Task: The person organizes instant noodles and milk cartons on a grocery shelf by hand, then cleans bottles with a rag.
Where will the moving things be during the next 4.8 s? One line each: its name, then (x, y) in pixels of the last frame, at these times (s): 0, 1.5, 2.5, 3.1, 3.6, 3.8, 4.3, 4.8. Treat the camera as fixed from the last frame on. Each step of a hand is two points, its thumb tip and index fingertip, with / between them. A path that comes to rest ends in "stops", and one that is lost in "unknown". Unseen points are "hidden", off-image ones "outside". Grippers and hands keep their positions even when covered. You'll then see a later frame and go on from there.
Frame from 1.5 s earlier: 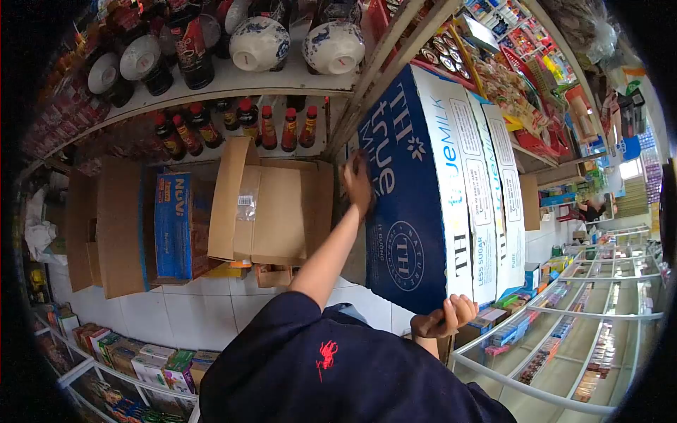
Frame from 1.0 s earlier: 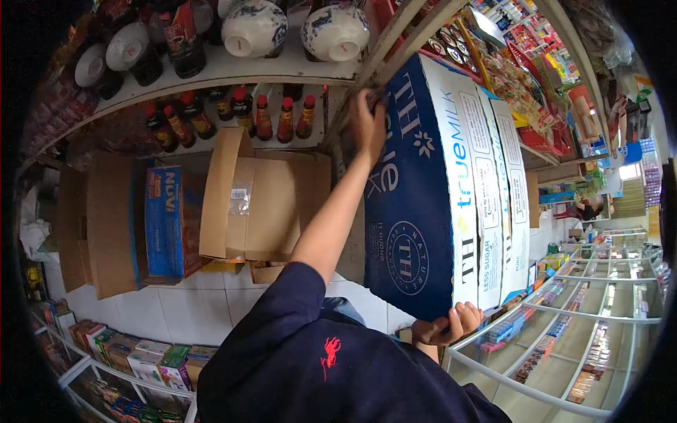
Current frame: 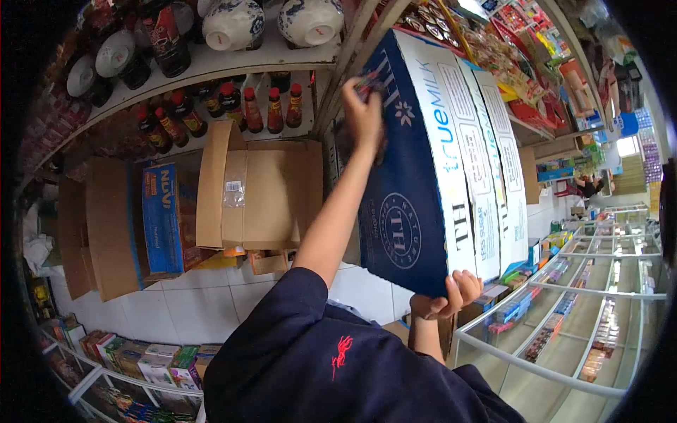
multicolored knitted rag: (370, 93) (396, 232) (468, 328) (469, 296) (450, 294) (453, 292) (480, 300) (412, 282)
left hand: (376, 97)/(361, 89) (434, 261)/(432, 242) (463, 334)/(469, 326) (468, 262)/(472, 235) (454, 251)/(462, 218) (465, 254)/(449, 210) (462, 249)/(446, 204) (459, 247)/(444, 202)
right hand: (443, 302)/(446, 281) (444, 298)/(448, 276) (464, 323)/(486, 322) (473, 296)/(490, 289) (455, 294)/(464, 289) (454, 290)/(463, 290) (484, 293)/(501, 295) (415, 284)/(417, 280)

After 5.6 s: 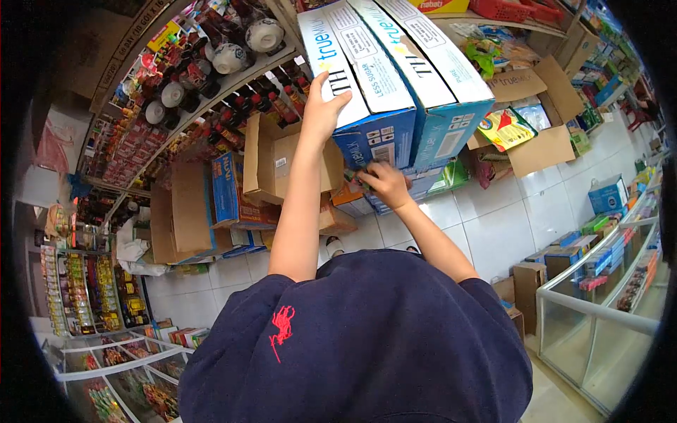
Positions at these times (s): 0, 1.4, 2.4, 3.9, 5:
multicolored knitted rag: (359, 180) (452, 123) (467, 127) (429, 21) (448, 35)
left hand: (350, 94)/(329, 74) (440, 111)/(438, 89) (447, 118)/(442, 96) (428, 56)/(437, 55) (458, 70)/(441, 58)
right hand: (366, 179)/(360, 172) (462, 131)/(462, 114) (462, 123)/(483, 109) (411, 12)/(402, 2) (437, 27)/(421, 13)

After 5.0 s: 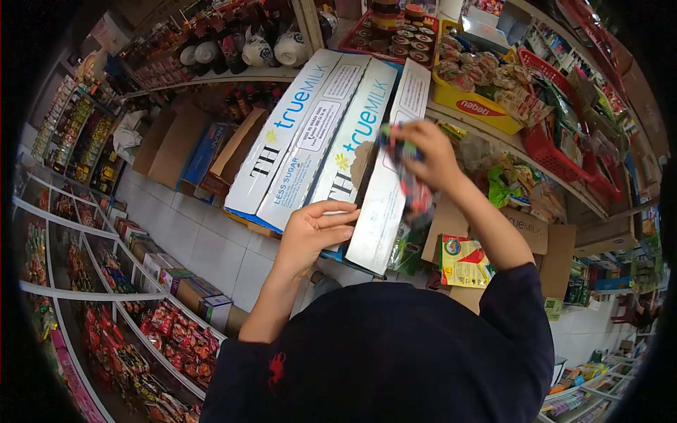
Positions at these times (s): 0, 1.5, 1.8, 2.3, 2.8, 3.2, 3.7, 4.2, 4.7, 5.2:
multicolored knitted rag: (407, 174) (423, 87) (402, 192) (350, 254) (240, 190) (267, 210) (305, 165) (348, 66) (298, 164) (299, 166)
left hand: (352, 232)/(354, 205) (350, 235)/(366, 210) (342, 233)/(360, 211) (359, 272)/(352, 198) (242, 180)/(231, 135) (269, 217)/(285, 182) (344, 145)/(352, 129) (379, 49)/(383, 40) (345, 154)/(356, 140) (340, 149)/(355, 136)
right hand: (406, 157)/(395, 132) (420, 82)/(413, 65) (409, 188)/(386, 168) (369, 263)/(353, 238) (327, 241)/(340, 205) (305, 257)/(326, 195) (318, 251)/(358, 206) (317, 252)/(355, 204) (322, 254)/(358, 206) (318, 253)/(360, 200)

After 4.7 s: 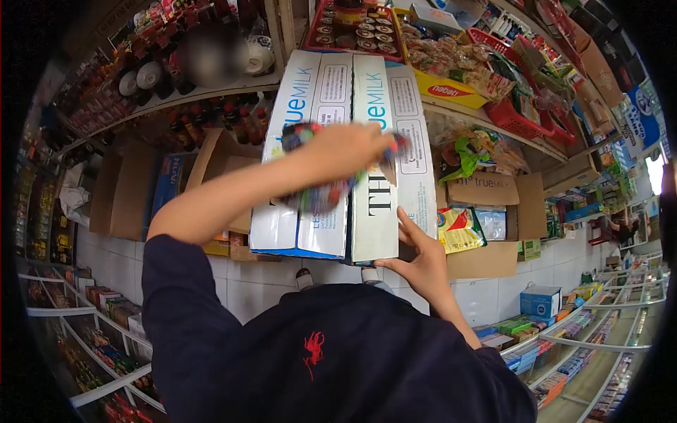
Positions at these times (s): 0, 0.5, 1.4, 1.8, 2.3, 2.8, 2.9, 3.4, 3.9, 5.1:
multicolored knitted rag: (323, 180) (326, 182) (325, 129) (312, 245) (458, 265) (422, 231) (402, 231) (435, 175) (414, 150) (389, 168)
left hand: (375, 160)/(384, 144) (367, 156)/(380, 139) (369, 107)/(377, 93) (368, 243)/(376, 226) (471, 280)/(457, 228) (448, 228)/(432, 202) (441, 223)/(423, 200) (435, 224)/(412, 194) (431, 225)/(406, 197) (431, 225)/(404, 198)
right hand: (379, 265)/(402, 208) (377, 265)/(407, 202) (372, 263)/(422, 191) (376, 262)/(424, 207) (460, 305)/(465, 245) (421, 247)/(435, 213) (401, 245)/(399, 226) (433, 199)/(447, 166) (413, 159)/(421, 140) (387, 172)/(390, 168)

